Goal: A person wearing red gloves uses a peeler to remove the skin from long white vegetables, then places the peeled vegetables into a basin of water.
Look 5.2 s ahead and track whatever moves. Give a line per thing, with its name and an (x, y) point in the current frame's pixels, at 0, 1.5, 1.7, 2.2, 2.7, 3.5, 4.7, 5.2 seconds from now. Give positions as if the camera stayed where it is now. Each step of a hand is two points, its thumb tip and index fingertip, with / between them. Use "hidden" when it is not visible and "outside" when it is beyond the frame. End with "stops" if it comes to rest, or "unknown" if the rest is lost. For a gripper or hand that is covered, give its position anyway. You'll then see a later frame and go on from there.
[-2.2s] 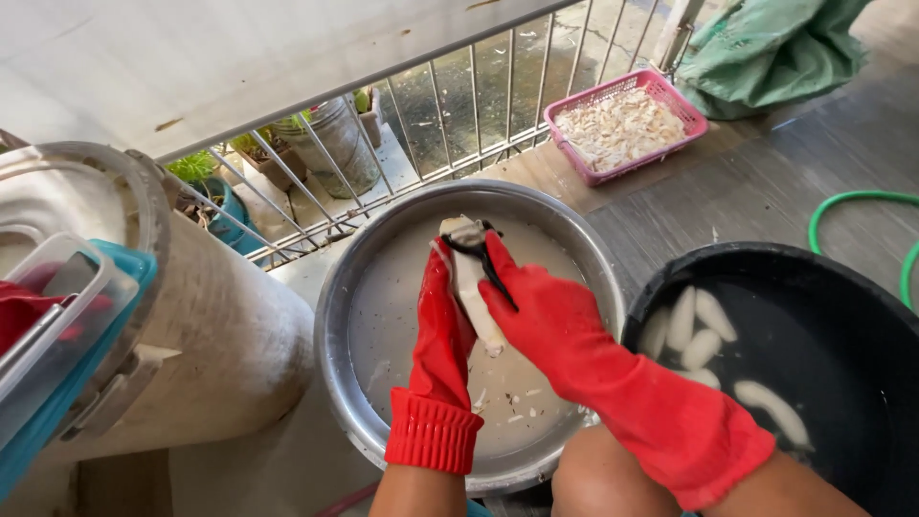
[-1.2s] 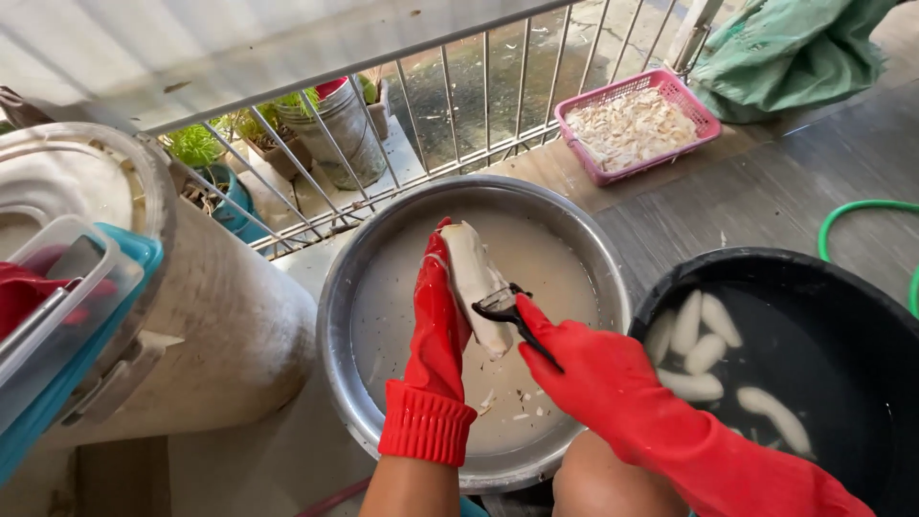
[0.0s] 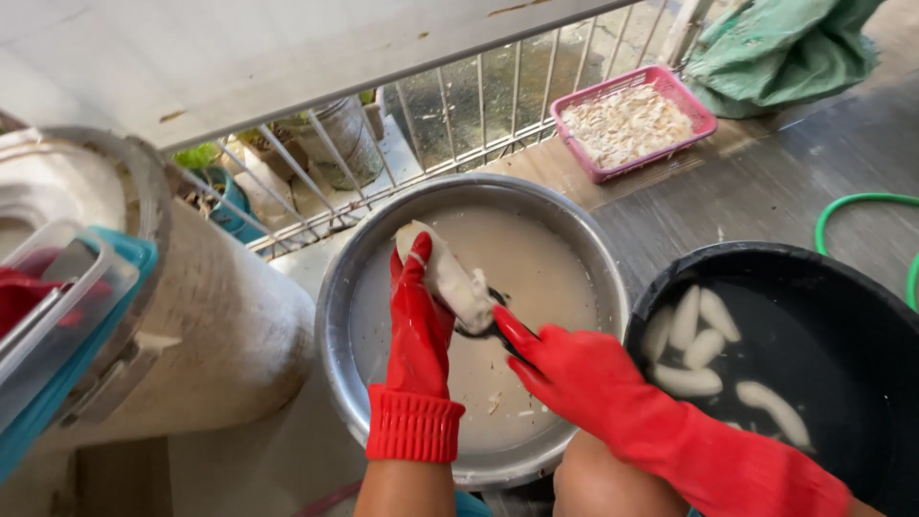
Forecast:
long white vegetable: (445, 274) (434, 276) (429, 274) (433, 274) (422, 272) (459, 275) (468, 276) (442, 299)
black Y-shaped peeler: (497, 327) (516, 308) (500, 322) (511, 334) (527, 335) (486, 284) (489, 262) (552, 370)
left hand: (422, 230)/(403, 240) (394, 242)/(370, 264) (396, 230)/(371, 243) (393, 227)/(401, 226) (385, 222)/(410, 221) (420, 235)/(416, 210) (427, 238)/(422, 213) (450, 270)/(435, 249)
right hand: (512, 353)/(504, 318) (519, 334)/(541, 324) (513, 343)/(522, 329) (515, 353)/(523, 336) (533, 355)/(526, 328) (491, 313)/(489, 265) (498, 304)/(490, 243) (559, 388)/(548, 352)

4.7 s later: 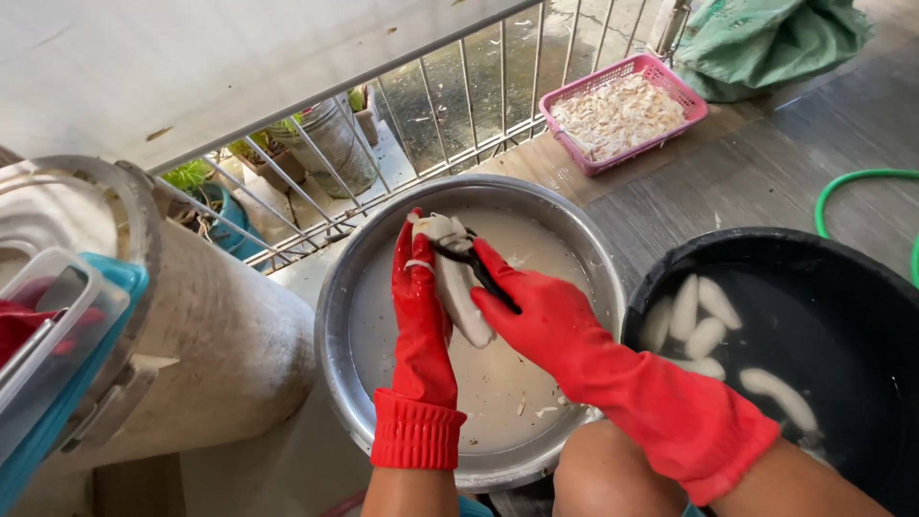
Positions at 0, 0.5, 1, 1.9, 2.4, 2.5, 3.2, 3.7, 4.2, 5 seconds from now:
long white vegetable: (457, 280) (435, 304) (422, 402) (479, 351) (477, 281) (473, 271) (476, 301) (478, 304) (458, 283) (501, 285)
black Y-shaped peeler: (475, 266) (551, 368) (551, 348) (508, 312) (509, 283) (519, 305) (533, 303) (535, 291) (499, 302) (556, 262)
left hand: (412, 245)/(408, 220) (439, 274)/(426, 254) (430, 405)/(423, 415) (490, 342)/(490, 324) (499, 307)/(465, 257) (495, 296)/(459, 246) (509, 307)/(472, 255) (466, 281)/(466, 261) (440, 253)/(423, 253) (503, 292)/(462, 235)
right hand: (486, 307)/(476, 246) (558, 385)/(546, 350) (562, 371)/(554, 346) (518, 330)/(512, 305) (526, 313)/(515, 278) (533, 324)/(519, 288) (536, 325)/(536, 308) (533, 324)/(533, 297) (509, 340)/(510, 320) (552, 289)/(557, 272)

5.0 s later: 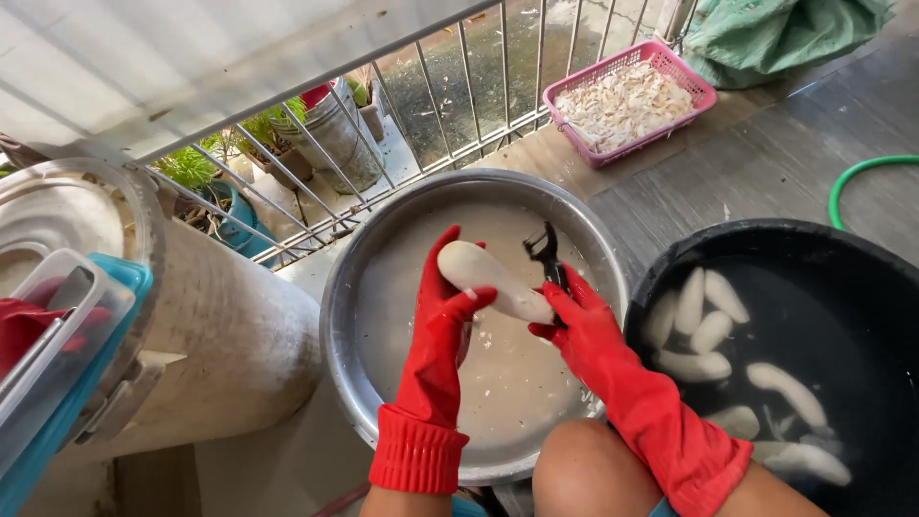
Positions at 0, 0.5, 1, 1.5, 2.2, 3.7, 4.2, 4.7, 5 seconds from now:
long white vegetable: (494, 283) (476, 288) (476, 276) (462, 280) (430, 274) (416, 278) (411, 270) stops
black Y-shaped peeler: (550, 260) (506, 254) (503, 248) (510, 287) (488, 317) (502, 309) (508, 294) (492, 300) (497, 292)
left hand: (494, 290)/(455, 234) (469, 260)/(466, 246) (514, 268)/(458, 224) (490, 276)/(457, 233) (425, 246)/(393, 244) (417, 260)/(396, 245) (410, 263)/(388, 244) stops
right hand: (545, 286)/(552, 269) (518, 276)/(516, 240) (516, 280)/(514, 241) (517, 309)/(523, 287) (499, 340)/(513, 326) (509, 335)/(520, 331) (516, 331)/(512, 304) (501, 327)/(499, 300) (501, 328)/(514, 314)

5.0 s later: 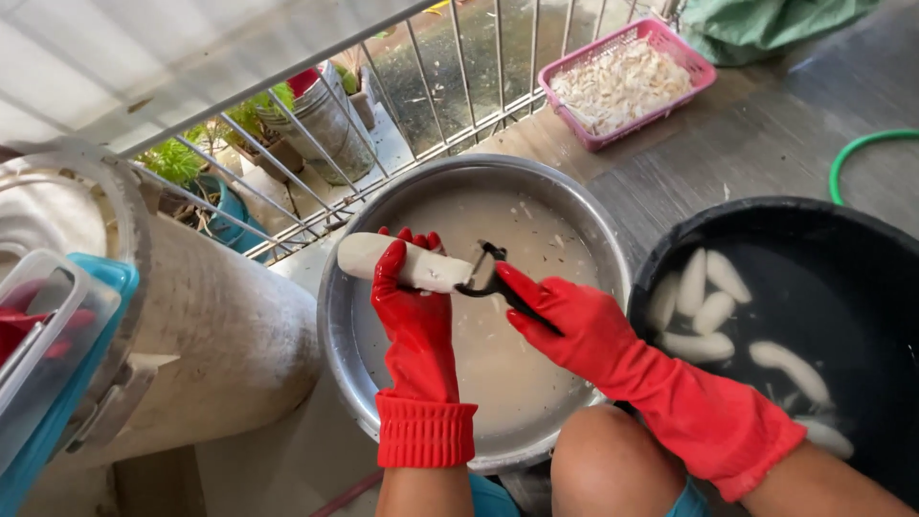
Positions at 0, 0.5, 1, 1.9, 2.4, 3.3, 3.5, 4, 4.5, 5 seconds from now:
long white vegetable: (406, 264) (392, 275) (464, 259) (438, 268) (418, 268) (469, 391) (492, 361) (513, 390) (484, 342) (463, 247)
black Y-shaped peeler: (498, 284) (537, 332) (520, 262) (499, 310) (530, 330) (559, 358) (559, 355) (558, 353) (561, 331) (500, 292)
left hand: (399, 255)/(384, 237) (387, 258)/(369, 235) (463, 257)/(440, 211) (414, 242)/(409, 228) (397, 235)/(391, 226) (469, 350)/(463, 350) (466, 334)/(480, 334) (509, 401)/(501, 376) (502, 358)/(483, 352) (501, 291)/(461, 264)
right hand: (504, 321)/(517, 306) (551, 353)/(543, 324) (528, 275)/(513, 266) (518, 339)/(503, 287) (546, 351)/(530, 312) (572, 378)/(561, 346) (571, 377)/(562, 346) (571, 374)/(562, 345) (566, 348)/(567, 322) (506, 310)/(505, 275)

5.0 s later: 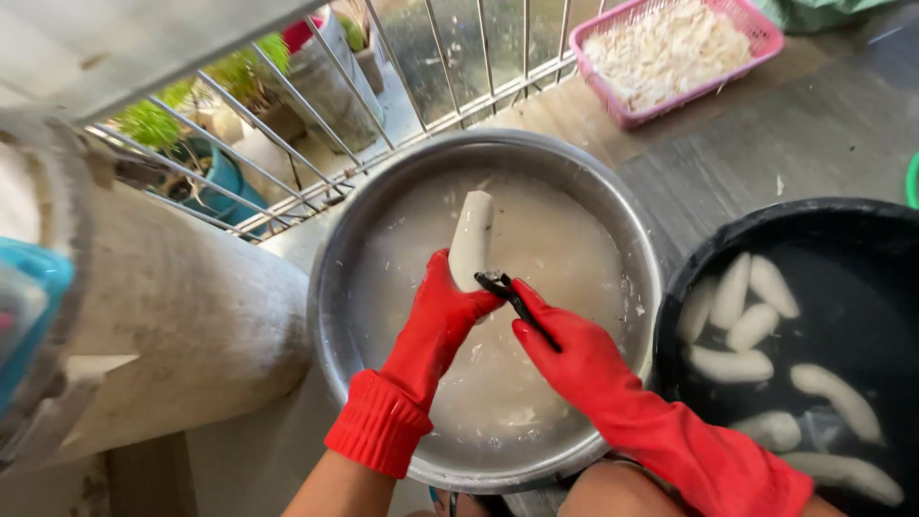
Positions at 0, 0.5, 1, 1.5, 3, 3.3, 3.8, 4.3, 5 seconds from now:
long white vegetable: (471, 244) (483, 243) (469, 222) (468, 236) (413, 275) (433, 289) (447, 302) (451, 315) (479, 324)
black Y-shaped peeler: (511, 299) (545, 240) (509, 308) (534, 269) (782, 447) (742, 413) (693, 354) hidden hidden
left hand: (513, 300)/(467, 262) (492, 299)/(449, 247) (481, 286)/(442, 233) (479, 303)/(435, 242) (398, 260)/(432, 256) (442, 294)/(447, 278) (469, 308)/(448, 282) (470, 317)/(460, 284) (501, 326)/(484, 289)
right hand: (517, 322)/(519, 278) (535, 290)/(544, 250) (525, 332)/(525, 291) (530, 311)/(534, 268) (773, 463)/(782, 441) (739, 429)/(747, 401) (685, 371)/(700, 343) (711, 463)/(725, 466) (743, 442)/(751, 451)

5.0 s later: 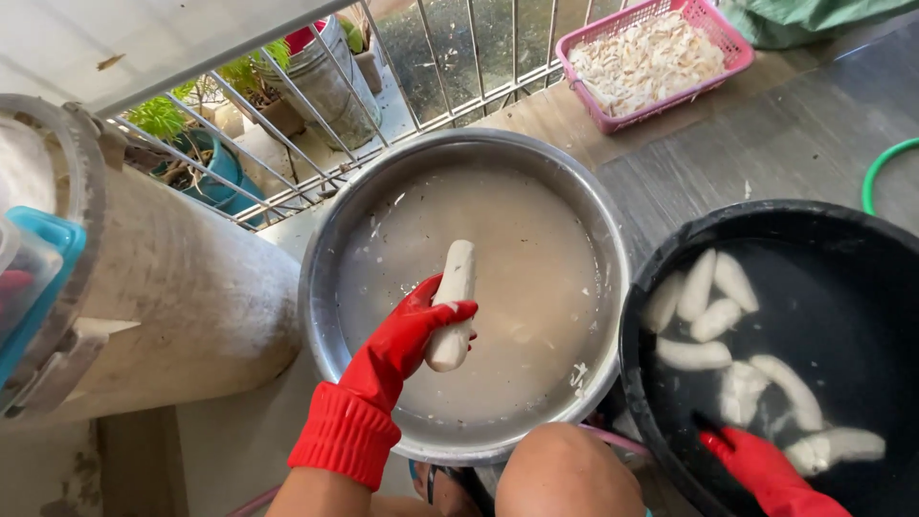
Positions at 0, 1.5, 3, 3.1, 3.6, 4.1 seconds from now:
long white vegetable: (452, 304) (481, 308) (456, 303) (442, 311) (463, 387) (439, 351)
yellow-handled straight peeler: hidden (536, 314) (583, 314) (576, 323) (542, 333) (535, 329)
left hand: (471, 304)/(461, 274) (502, 342)/(479, 283) (474, 307)/(464, 297) (451, 317)/(442, 300) (467, 386)/(466, 371) (426, 333)/(456, 339)
right hand: (703, 433)/(712, 442) (574, 349)/(567, 331) (588, 344)/(592, 316) (582, 347)/(584, 317) (556, 353)/(553, 332) (539, 351)/(543, 339)

